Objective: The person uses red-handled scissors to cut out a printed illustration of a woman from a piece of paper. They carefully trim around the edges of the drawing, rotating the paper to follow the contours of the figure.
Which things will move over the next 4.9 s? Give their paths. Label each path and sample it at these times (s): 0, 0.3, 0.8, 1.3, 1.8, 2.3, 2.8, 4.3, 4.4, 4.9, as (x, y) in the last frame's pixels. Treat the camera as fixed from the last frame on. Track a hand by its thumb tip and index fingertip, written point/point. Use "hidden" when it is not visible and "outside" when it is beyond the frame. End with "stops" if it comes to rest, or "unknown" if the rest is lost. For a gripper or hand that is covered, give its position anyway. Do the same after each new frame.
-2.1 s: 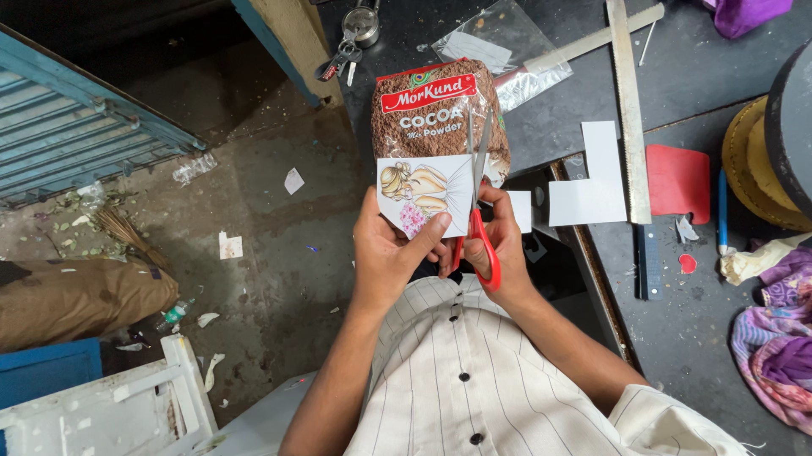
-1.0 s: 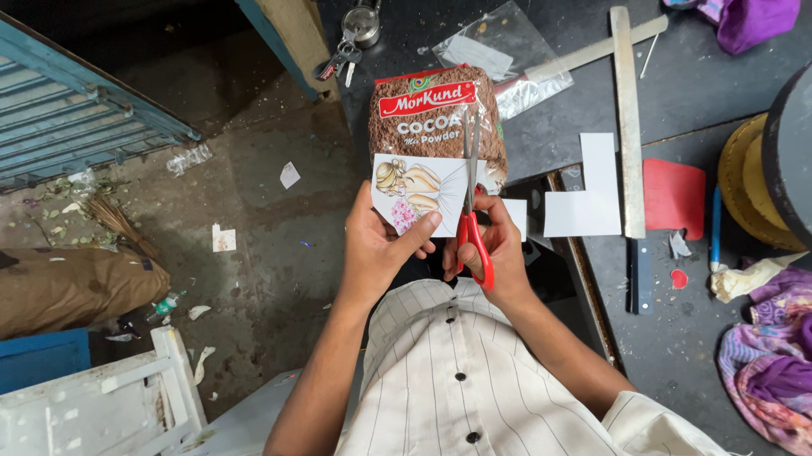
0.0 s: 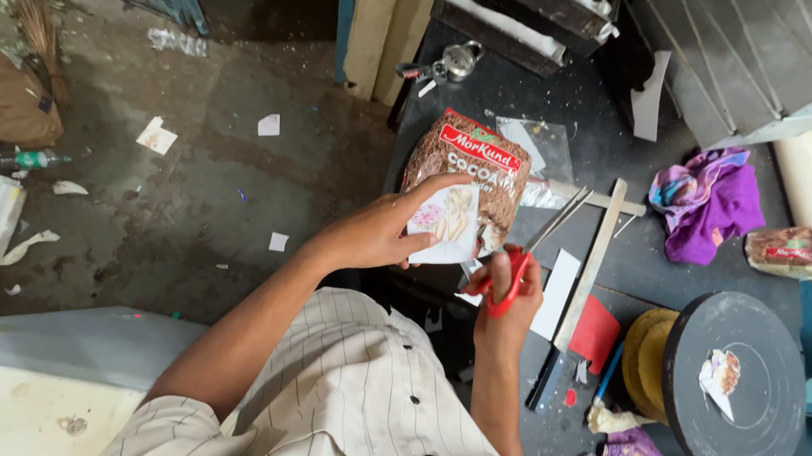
red-handled scissors: (525, 253) (514, 231) (520, 243) (469, 281) (482, 268) (489, 264) (488, 263) (478, 258) stops
paper illustration of blonde woman with pink flowers: (443, 223) (451, 232) (464, 193) (481, 179) (491, 182) (488, 180) (488, 181) (509, 182) stops
left hand: (433, 240)/(466, 172) (428, 239)/(441, 151) (457, 207)/(449, 171) (471, 198)/(447, 143) (485, 205)/(456, 152) (487, 207)/(447, 160) (484, 206)/(449, 160) (481, 215)/(485, 145) stops
right hand: (500, 257)/(505, 247) (463, 246)/(497, 228) (481, 255)/(499, 242) (460, 317)/(451, 281) (471, 300)/(457, 265) (481, 296)/(460, 260) (477, 294)/(459, 260) (472, 296)/(454, 262) stops

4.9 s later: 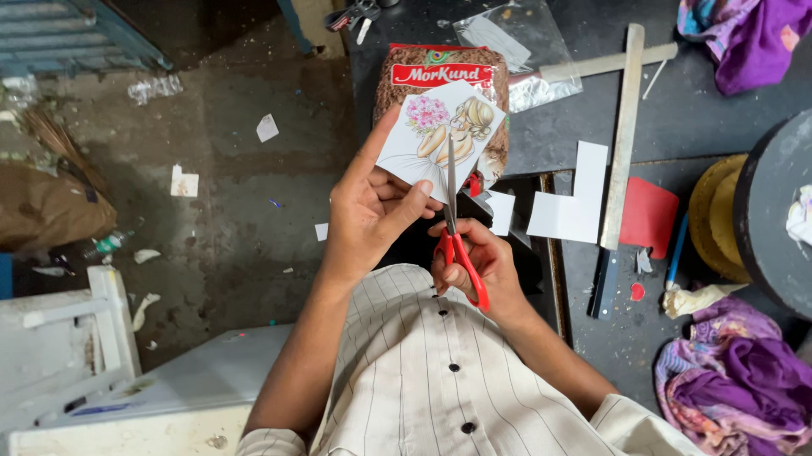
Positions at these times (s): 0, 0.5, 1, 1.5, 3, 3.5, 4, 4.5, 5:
red-handled scissors: (453, 225) (473, 200) (477, 181) (469, 154) (502, 147) (492, 140) (511, 150) (515, 147) (524, 134)
paper illustration of blonde woman with pink flowers: (443, 137) (482, 111) (501, 99) (507, 70) (588, 92) (580, 67) (594, 85) (597, 97) (604, 78)
left hand: (426, 188)/(393, 110) (461, 159)/(436, 73) (465, 139)/(466, 49) (460, 113)/(476, 18) (522, 99)/(597, 25) (509, 82)/outside (524, 102)/(612, 19) (536, 110)/(619, 38) (539, 88)/(631, 6)
right hand: (446, 273)/(435, 234) (462, 240)/(456, 212) (463, 210)/(453, 190) (448, 180)/(445, 166) (444, 146)/(489, 144) (432, 142)/(485, 139) (455, 151)/(496, 149) (466, 148)/(499, 153) (466, 145)/(502, 136)

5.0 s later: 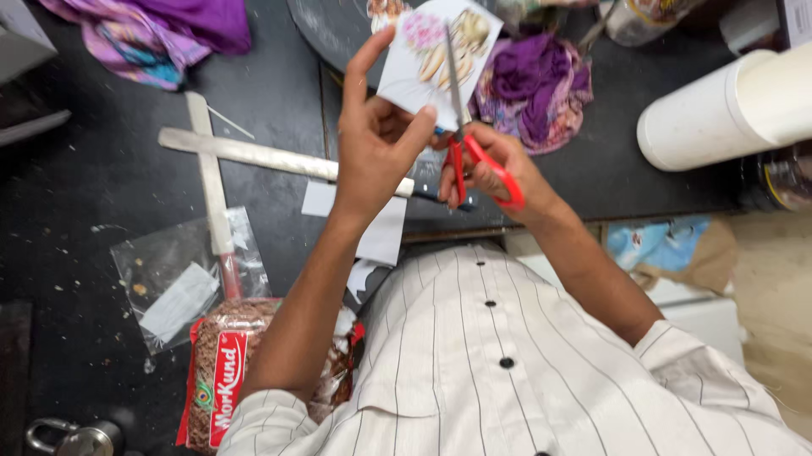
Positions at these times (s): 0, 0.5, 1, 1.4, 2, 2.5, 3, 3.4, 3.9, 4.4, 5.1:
red-handled scissors: (461, 129) (464, 121) (466, 123) (456, 130) (454, 133) (466, 141) (479, 138) (484, 131) (483, 125) (481, 117) (478, 109)
paper illustration of blonde woman with pink flowers: (438, 61) (438, 51) (449, 52) (446, 58) (441, 59) (440, 76) (448, 77) (454, 82) (452, 84) (452, 86) (445, 72)
left hand: (428, 114)/(382, 35) (431, 110)/(381, 34) (429, 94)/(389, 27) (420, 89)/(383, 21) (418, 88)/(381, 20) (422, 98)/(385, 51) (438, 103)/(419, 62) (447, 109)/(423, 67) (465, 117)/(426, 63) (472, 111)/(433, 89) (457, 107)/(421, 74)
right hand: (486, 175)/(439, 151) (487, 162)/(436, 142) (486, 170)/(440, 141) (473, 178)/(434, 143) (466, 186)/(434, 145) (495, 183)/(431, 147) (505, 182)/(445, 150) (520, 175)/(447, 148) (516, 172)/(452, 139) (499, 162)/(450, 125) (484, 163)/(448, 123)

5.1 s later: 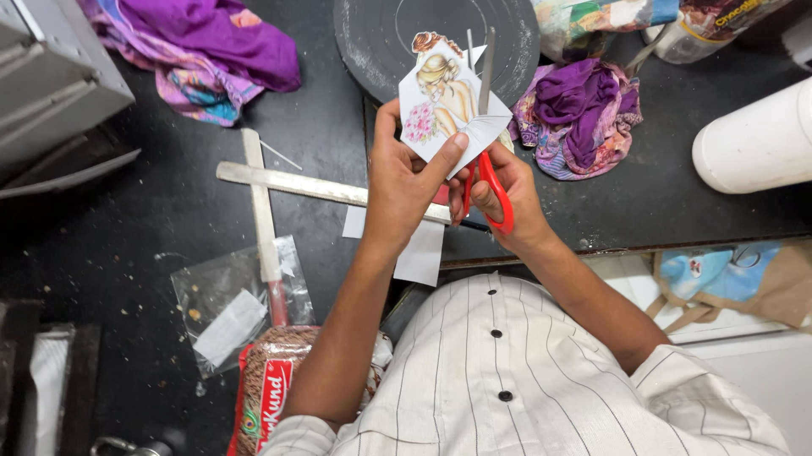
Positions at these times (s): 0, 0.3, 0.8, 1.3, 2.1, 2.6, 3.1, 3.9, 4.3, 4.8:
red-handled scissors: (481, 139) (483, 141) (481, 136) (468, 141) (416, 266) (415, 282) (417, 237) (427, 168) (423, 159) (428, 171)
paper illustration of blonde woman with pink flowers: (448, 106) (448, 107) (449, 101) (431, 97) (376, 236) (377, 278) (378, 233) (371, 147) (376, 142) (384, 139)
left hand: (458, 139)/(427, 108) (458, 138)/(428, 100) (456, 137)/(423, 94) (448, 132)/(387, 70) (408, 262)/(350, 242) (405, 299)/(350, 285) (401, 263)/(344, 233) (374, 198)/(332, 151) (378, 185)/(338, 146) (392, 148)/(363, 112)
right hand: (485, 190)/(456, 152) (482, 193)/(460, 155) (483, 190)/(460, 157) (482, 174)/(454, 170) (460, 307)/(418, 276) (456, 315)/(430, 296) (452, 280)/(407, 245) (437, 222)/(420, 189) (435, 205)/(417, 184) (425, 214)/(415, 192)

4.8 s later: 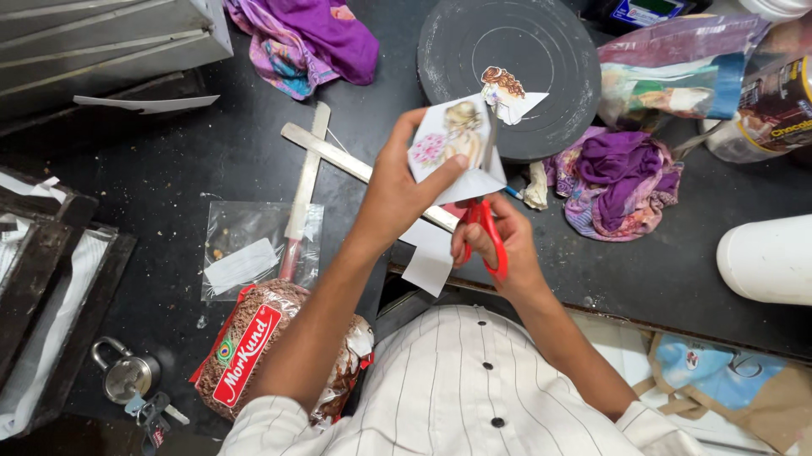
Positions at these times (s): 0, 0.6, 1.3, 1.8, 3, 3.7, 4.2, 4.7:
red-handled scissors: (483, 190) (500, 199) (506, 196) (507, 195) (501, 205) (500, 207) (515, 205) (513, 208)
paper illustration of blonde woman with pink flowers: (455, 149) (465, 171) (472, 166) (470, 166) (464, 149) (470, 146) (484, 166) (482, 160)
left hand: (461, 160)/(443, 120) (473, 182)/(459, 145) (479, 178)/(466, 142) (476, 178)/(467, 131) (462, 159)/(435, 107) (461, 154)/(435, 116) (476, 167)/(452, 132) (475, 165)/(454, 124)
right hand: (471, 228)/(463, 206) (505, 235)/(475, 209) (501, 236)/(481, 206) (495, 243)/(482, 209) (493, 248)/(491, 208) (503, 255)/(485, 211) (524, 257)/(494, 209) (515, 258)/(490, 211)

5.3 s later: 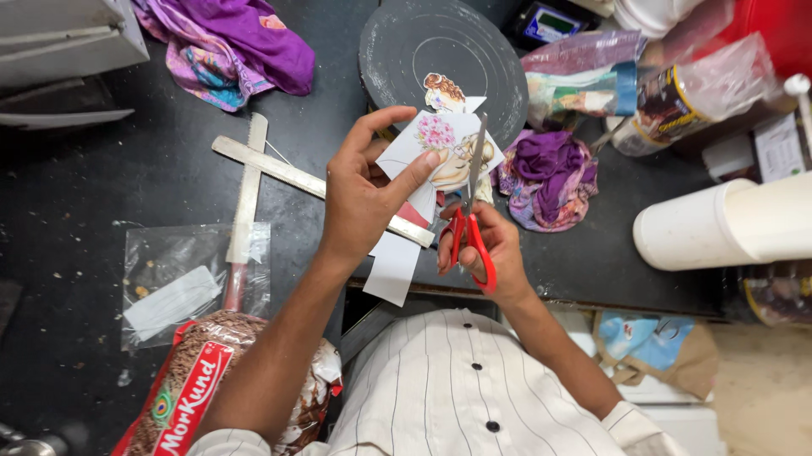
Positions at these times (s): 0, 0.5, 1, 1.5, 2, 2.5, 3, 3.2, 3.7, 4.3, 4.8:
red-handled scissors: (467, 210) (454, 213) (451, 242) (455, 229) (460, 225) (457, 226) (456, 223) (463, 220) (464, 217) (487, 214) (538, 192)
paper illustration of blonde woman with pink flowers: (439, 155) (417, 154) (378, 132) (420, 161) (429, 163) (429, 163) (431, 161) (436, 165) (437, 163) (427, 138) (474, 189)
left hand: (435, 157)/(413, 110) (409, 153)/(383, 114) (364, 132)/(335, 98) (415, 153)/(401, 116) (423, 152)/(412, 115) (424, 152)/(413, 115) (425, 151)/(414, 113) (430, 156)/(417, 120) (429, 156)/(411, 122) (416, 140)/(386, 111) (466, 195)/(440, 167)
right hand: (470, 257)/(446, 211) (470, 265)/(434, 222) (480, 290)/(430, 250) (479, 276)/(435, 239) (486, 273)/(441, 236) (481, 275)/(440, 236) (480, 274)/(439, 236) (491, 270)/(441, 232) (486, 265)/(446, 225) (495, 260)/(459, 217) (500, 221)/(519, 188)

